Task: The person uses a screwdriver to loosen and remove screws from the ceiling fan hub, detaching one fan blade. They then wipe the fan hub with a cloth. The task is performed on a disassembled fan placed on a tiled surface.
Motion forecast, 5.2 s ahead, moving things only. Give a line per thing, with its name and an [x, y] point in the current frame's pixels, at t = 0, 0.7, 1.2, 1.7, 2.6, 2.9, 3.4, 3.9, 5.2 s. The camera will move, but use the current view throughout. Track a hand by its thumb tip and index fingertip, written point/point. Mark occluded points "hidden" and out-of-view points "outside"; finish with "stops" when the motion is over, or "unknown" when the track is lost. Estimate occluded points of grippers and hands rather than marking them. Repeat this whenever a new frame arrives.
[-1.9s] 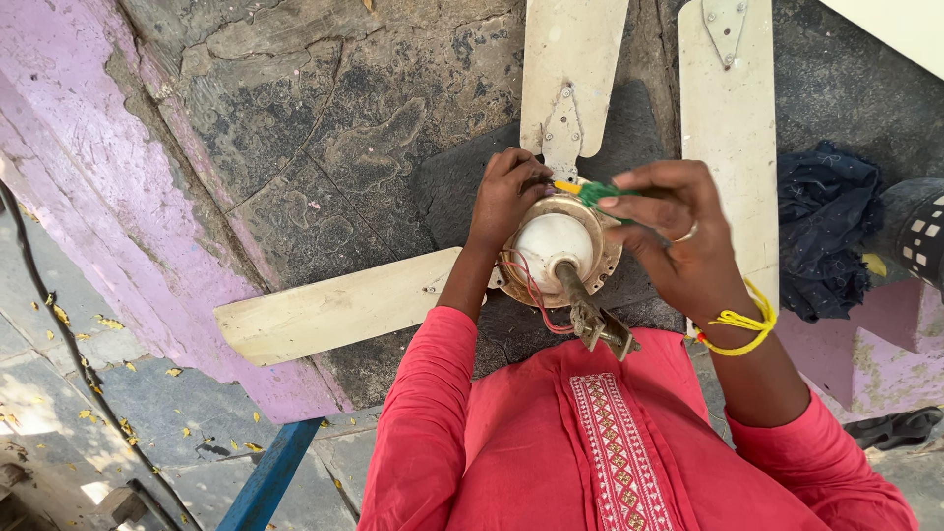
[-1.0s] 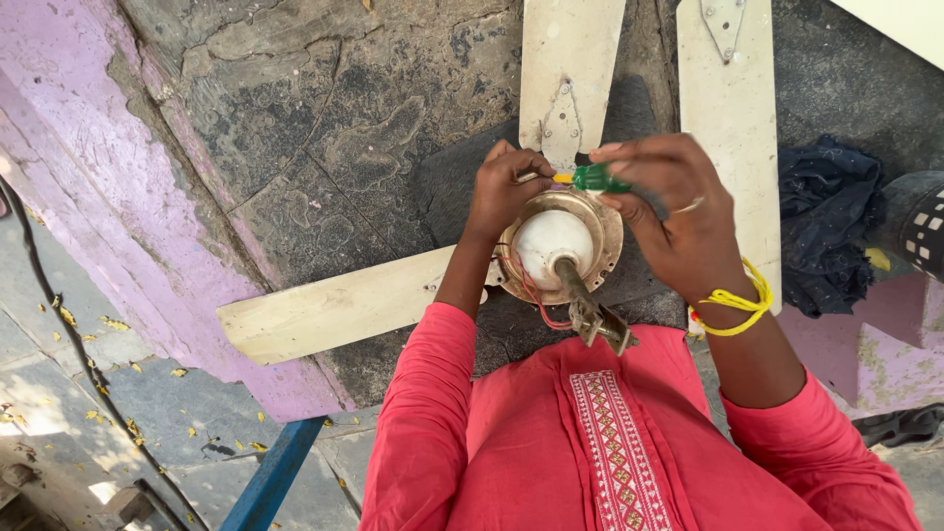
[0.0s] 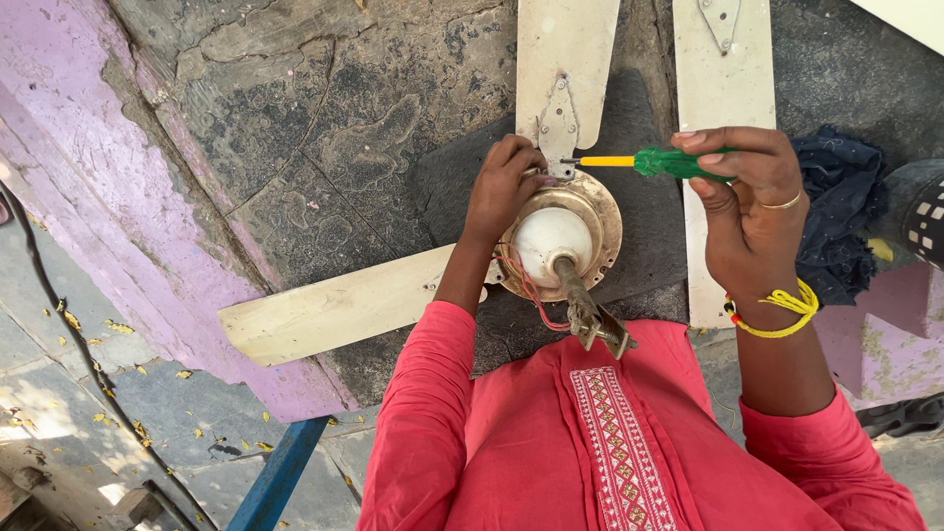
green and yellow screwdriver: [652, 162] [668, 206] [651, 285] [667, 264] [668, 157] [677, 164] [718, 203] [806, 322] [724, 335]
cream fan blade: [565, 56] [565, 56] [565, 56] [565, 56] [550, 46] [528, 46] [535, 56] [609, 241] [753, 227]
small metal screw: hidden [484, 222] [538, 284] hidden hidden hidden hidden hidden hidden
left hand: [549, 182]/[540, 165] [468, 222]/[474, 215] [536, 283]/[533, 275] [491, 281]/[484, 279] [517, 116]/[509, 103] [497, 98]/[494, 95] [486, 120]/[480, 105] [579, 450]/[567, 412] [634, 301]/[631, 284]
right hand: [691, 173]/[709, 162] [702, 236]/[717, 235] [655, 337]/[675, 347] [694, 315]/[719, 328] [699, 176]/[731, 169] [711, 188]/[745, 182] [749, 246]/[775, 251] [906, 452]/[930, 438] [770, 390]/[779, 380]

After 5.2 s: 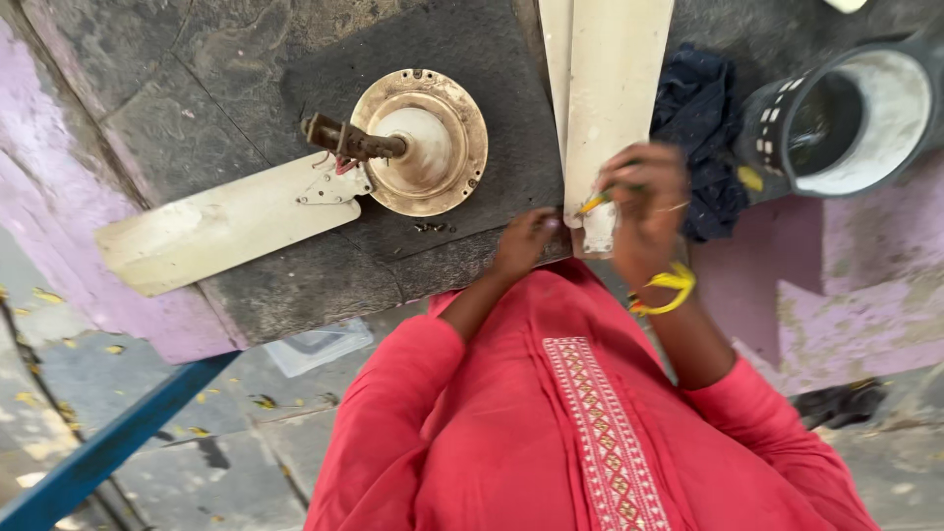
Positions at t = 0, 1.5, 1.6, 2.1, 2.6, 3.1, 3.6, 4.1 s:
green and yellow screwdriver: [605, 196] [439, 257] [469, 264] [746, 184] [715, 138] [715, 83] stops
cream fan blade: [233, 221] [102, 157] [160, 123] [688, 82] [670, 74] [653, 34] stops
dark blue cloth: [699, 140] [699, 140] [699, 140] [699, 140] [699, 140] [812, 121] [878, 155] [621, 301]
left hand: [552, 224]/[552, 211] [283, 292]/[247, 267] [316, 309]/[288, 279] [643, 209]/[629, 185] [655, 166]/[628, 142] [655, 167]/[647, 136] [690, 159]/[696, 147] [618, 322]/[624, 291]
right hand: [617, 190]/[623, 178] [376, 309]/[366, 308] [417, 327]/[414, 332] [794, 168]/[805, 170] [757, 82]/[781, 59] [791, 126]/[816, 92] [852, 221]/[865, 215] [671, 257]/[665, 254]

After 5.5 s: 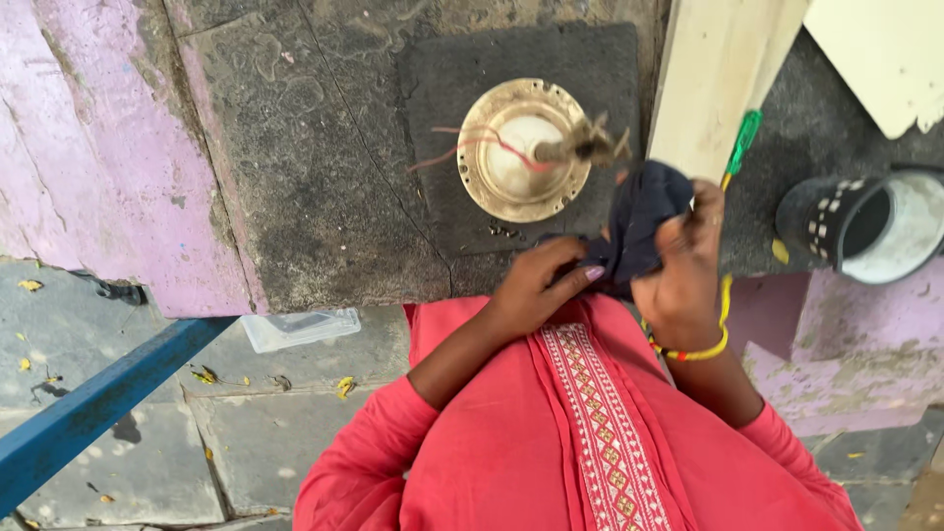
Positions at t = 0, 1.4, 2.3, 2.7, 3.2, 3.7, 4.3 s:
dark blue cloth: [637, 224] [612, 233] [640, 216] [606, 239] [586, 235] [606, 226] [605, 233]
left hand: [597, 275]/[584, 262] [599, 185]/[587, 150] [592, 197]/[574, 160] [591, 193]/[574, 158] [576, 182]/[582, 142] [584, 190]/[581, 153] [593, 198]/[598, 161]
right hand: [673, 226]/[686, 190] [610, 180]/[594, 166] [664, 179]/[681, 148] [617, 208]/[623, 197] [597, 187]/[597, 191] [629, 186]/[621, 175] [619, 208]/[627, 229]

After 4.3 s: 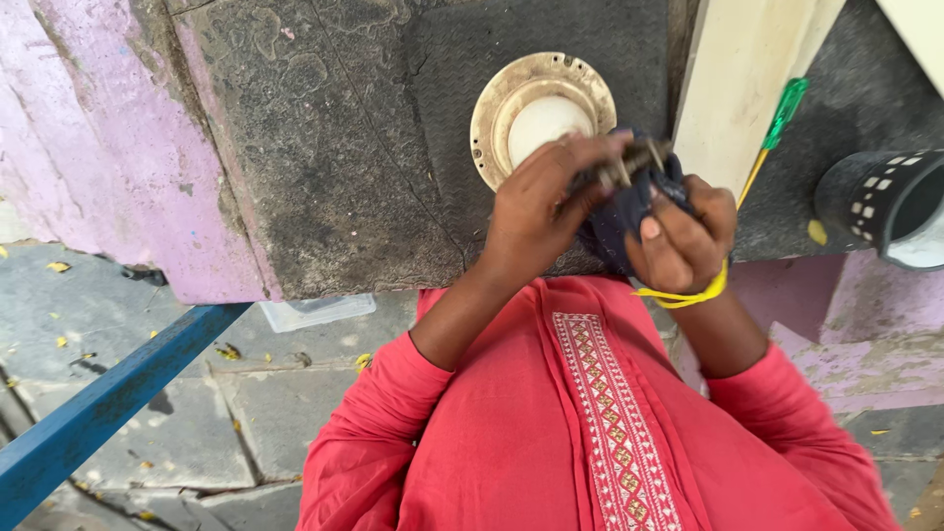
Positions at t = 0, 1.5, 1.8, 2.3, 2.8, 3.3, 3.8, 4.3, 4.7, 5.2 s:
dark blue cloth: [627, 209] [648, 199] [655, 201] [630, 205] [636, 204] [628, 209] [627, 213] stops
round fan motor hub with downrod: [544, 127] [559, 124] [557, 126] [549, 127] [548, 127] [558, 121] stops
left hand: [609, 185]/[615, 144] [593, 145]/[597, 112] [588, 147]/[595, 127] [579, 154]/[583, 130] [577, 151]/[578, 127] [616, 166]/[606, 118] [598, 163]/[604, 100] [601, 179]/[612, 130] [604, 176]/[610, 128] [599, 171]/[606, 126]
right hand: [639, 195]/[646, 223] [690, 123]/[680, 107] [767, 130]/[713, 139] [646, 120]/[642, 123] [652, 127]/[647, 117] [655, 140]/[647, 132] [656, 153]/[645, 152] [657, 186]/[638, 181] [654, 169]/[636, 169] [652, 175]/[648, 154]

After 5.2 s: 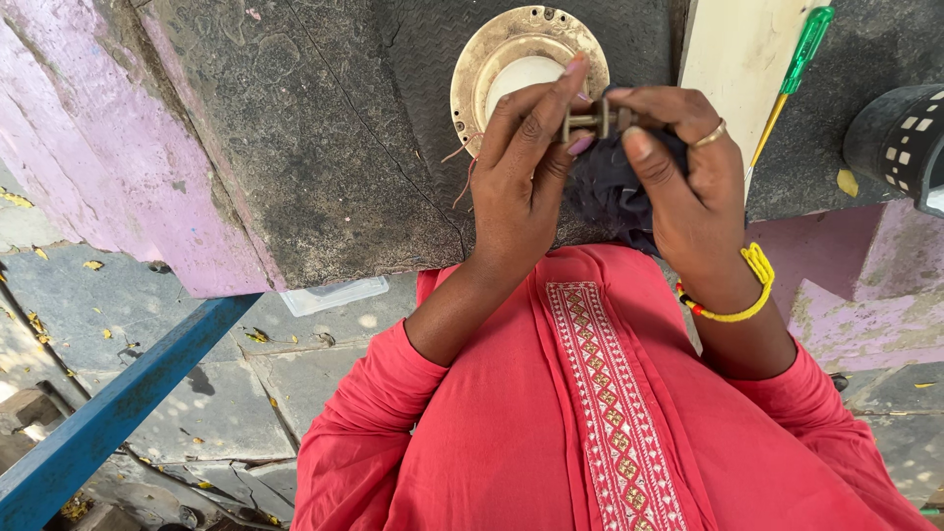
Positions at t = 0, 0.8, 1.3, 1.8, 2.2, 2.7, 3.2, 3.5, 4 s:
right hand: [632, 137]/[630, 111] [613, 132]/[633, 98] [613, 135]/[632, 110] [627, 158]/[635, 126] [626, 142]/[632, 125] [624, 158]/[641, 124] [637, 144]/[627, 125] stops

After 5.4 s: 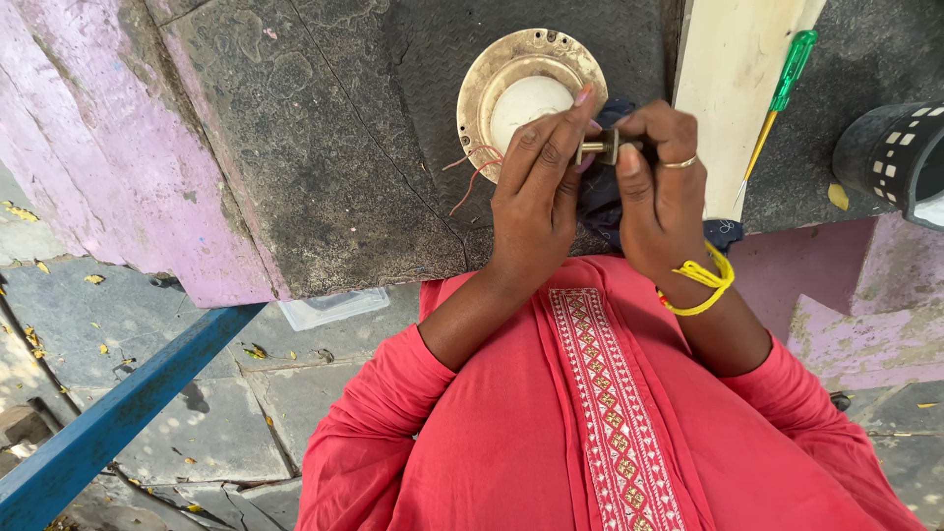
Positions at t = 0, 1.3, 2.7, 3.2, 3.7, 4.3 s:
dark blue cloth: [605, 199] [622, 173] [612, 142] [599, 133] [617, 147] [669, 148]
round fan motor hub with downrod: [531, 106] [548, 124] [548, 112] [572, 94] [569, 92] [613, 78]
left hand: [576, 152]/[584, 98] [584, 143]/[588, 95] [577, 143]/[576, 113] [610, 147]/[578, 95] [600, 144]/[579, 101] [591, 154]/[574, 113]
right hand: [627, 143]/[623, 139] [623, 138]/[628, 92] [610, 134]/[622, 109] [588, 130]/[603, 102] [604, 149]/[611, 136] [624, 161]/[651, 119]

